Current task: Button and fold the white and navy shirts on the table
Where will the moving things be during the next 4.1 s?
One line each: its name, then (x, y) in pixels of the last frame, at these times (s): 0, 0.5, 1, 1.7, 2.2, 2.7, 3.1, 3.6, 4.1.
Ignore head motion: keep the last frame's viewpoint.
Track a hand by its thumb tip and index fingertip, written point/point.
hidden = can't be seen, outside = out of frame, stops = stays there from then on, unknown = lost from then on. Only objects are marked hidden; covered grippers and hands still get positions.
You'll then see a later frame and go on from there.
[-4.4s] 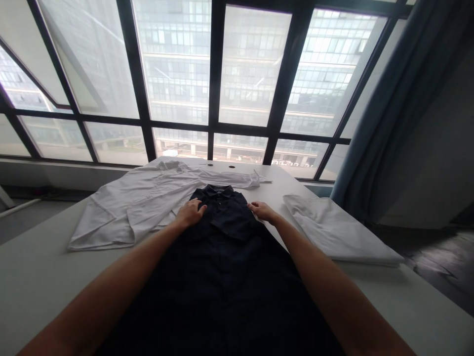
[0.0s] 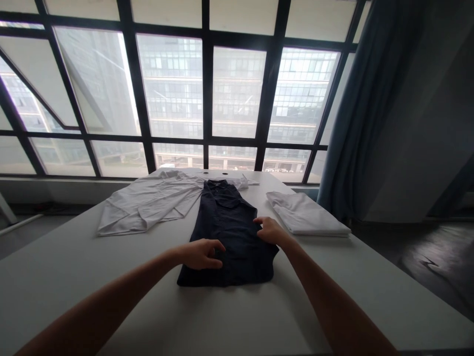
navy shirt: (228, 232) (221, 232) (217, 230) (216, 230) (215, 231) (217, 238) (221, 247) (219, 252) (218, 232)
left hand: (219, 262)/(223, 252) (208, 273)/(218, 247) (207, 276)/(216, 248) (206, 263)/(210, 267) (209, 252)/(211, 248) (205, 262)/(209, 252) (210, 241)/(213, 230) (209, 231)/(214, 229) (216, 211)/(208, 214)
right hand: (263, 235)/(252, 221) (242, 238)/(232, 220) (220, 249)/(212, 232) (223, 244)/(216, 242) (208, 256)/(206, 237) (207, 284)/(204, 248) (210, 267)/(206, 244) (208, 294)/(204, 263) (207, 274)/(202, 251)

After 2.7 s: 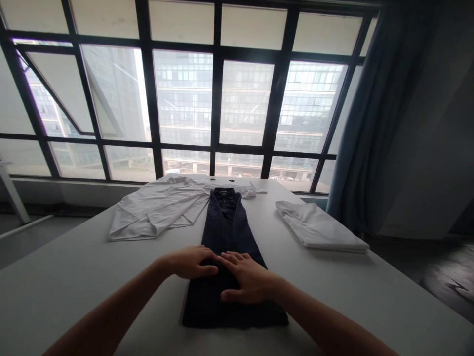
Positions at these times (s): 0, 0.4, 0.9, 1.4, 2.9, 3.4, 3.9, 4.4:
navy shirt: (228, 247) (231, 256) (230, 262) (228, 240) (228, 237) (227, 235) (226, 238) (229, 239)
left hand: (217, 272)/(220, 261) (220, 250)/(223, 237) (219, 239)/(224, 236) (225, 218)/(217, 221) (240, 202)/(233, 209) (236, 202)/(233, 205) (236, 203)/(234, 202) (240, 201)/(240, 201)
right hand: (220, 296)/(215, 257) (221, 278)/(217, 252) (221, 307)/(215, 273) (220, 285)/(213, 259) (216, 274)/(207, 259) (216, 264)/(212, 251) (211, 275)/(207, 258) (207, 275)/(204, 262)

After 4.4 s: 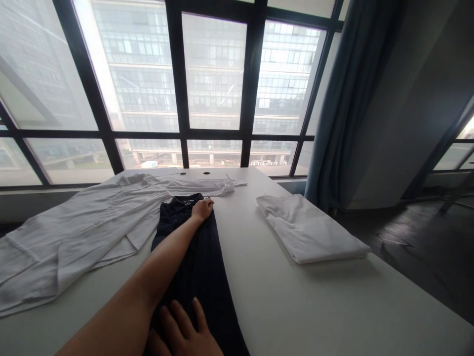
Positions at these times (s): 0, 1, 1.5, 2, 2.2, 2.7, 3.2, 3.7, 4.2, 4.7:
navy shirt: (194, 267) (185, 321) (178, 335) outside (172, 307) (186, 275) (187, 277) (177, 291) (178, 288) (182, 289)
left hand: (212, 203)/(213, 203) (128, 344)/(157, 313) outside/(157, 355) outside (128, 279)/(136, 281) unknown
right hand: outside/(143, 331) (227, 269)/(218, 252) (222, 346)/(203, 306) outside (200, 279)/(206, 288) (205, 236)/(212, 242) (221, 235)/(227, 219) (197, 279)/(203, 252) (180, 312)/(206, 269) (164, 344)/(190, 284)

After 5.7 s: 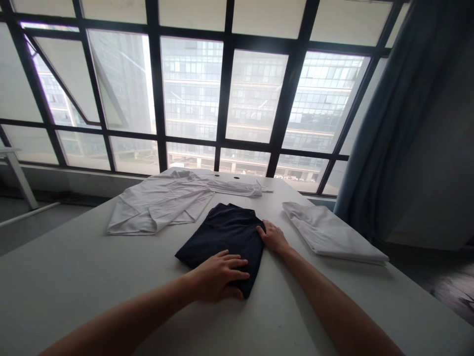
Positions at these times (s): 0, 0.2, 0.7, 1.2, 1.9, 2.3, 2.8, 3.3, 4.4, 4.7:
navy shirt: (226, 242) (226, 241) (228, 254) (221, 256) (221, 259) (236, 264) (258, 256) (298, 222) (335, 229) (335, 233)
left hand: (244, 298)/(253, 278) (244, 284)/(252, 284) (232, 283)/(238, 283) (217, 260)/(219, 242) (198, 241)/(194, 242) (212, 266)/(197, 277) (230, 268)/(209, 283) (230, 269)/(212, 278) (225, 263)/(211, 272) (194, 222)/(191, 217)
right hand: (258, 226)/(262, 219) (261, 227)/(262, 219) (265, 233)/(262, 224) (223, 217)/(225, 211) (255, 240)/(273, 254) (259, 231)/(263, 237) (265, 220)/(270, 217) (299, 180)/(299, 177) (290, 228)/(294, 219) (262, 234)/(262, 225)

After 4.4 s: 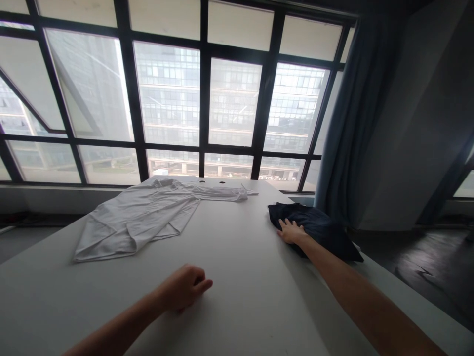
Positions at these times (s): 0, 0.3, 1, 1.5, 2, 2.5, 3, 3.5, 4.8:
navy shirt: (315, 229) (320, 238) stops
white button-up shirt: (135, 220) (135, 220) (161, 211) (141, 231) (151, 257) (158, 273) (157, 269) (159, 262) (214, 262)
left hand: (213, 278)/(198, 290) (178, 236)/(175, 231) (161, 174)/(156, 177) (196, 269)/(183, 270) unknown
right hand: (276, 230)/(279, 222) (250, 241)/(249, 231) (246, 243)/(243, 238) (246, 244)/(243, 237) (226, 228)/(225, 213) (241, 246)/(245, 244) (250, 235)/(252, 231) (291, 182)/(294, 183) (225, 248)/(227, 235)

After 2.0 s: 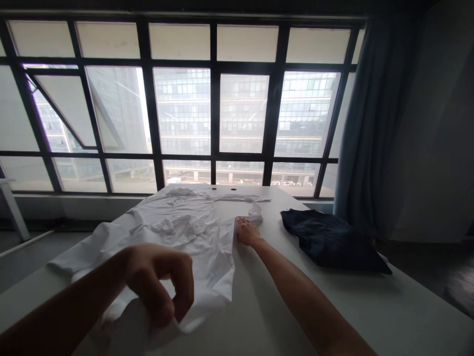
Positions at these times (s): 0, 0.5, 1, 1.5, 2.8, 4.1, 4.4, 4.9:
white button-up shirt: (171, 261) (175, 277) (174, 273) (177, 265) (228, 268) (235, 268) (237, 271) (246, 275)
right hand: (239, 235)/(237, 220) (254, 254)/(258, 251) (263, 242)/(265, 238) (303, 189)/(306, 190) (238, 254)/(240, 242) (239, 231)/(244, 224) (241, 236)/(243, 234) (258, 284)/(264, 286)

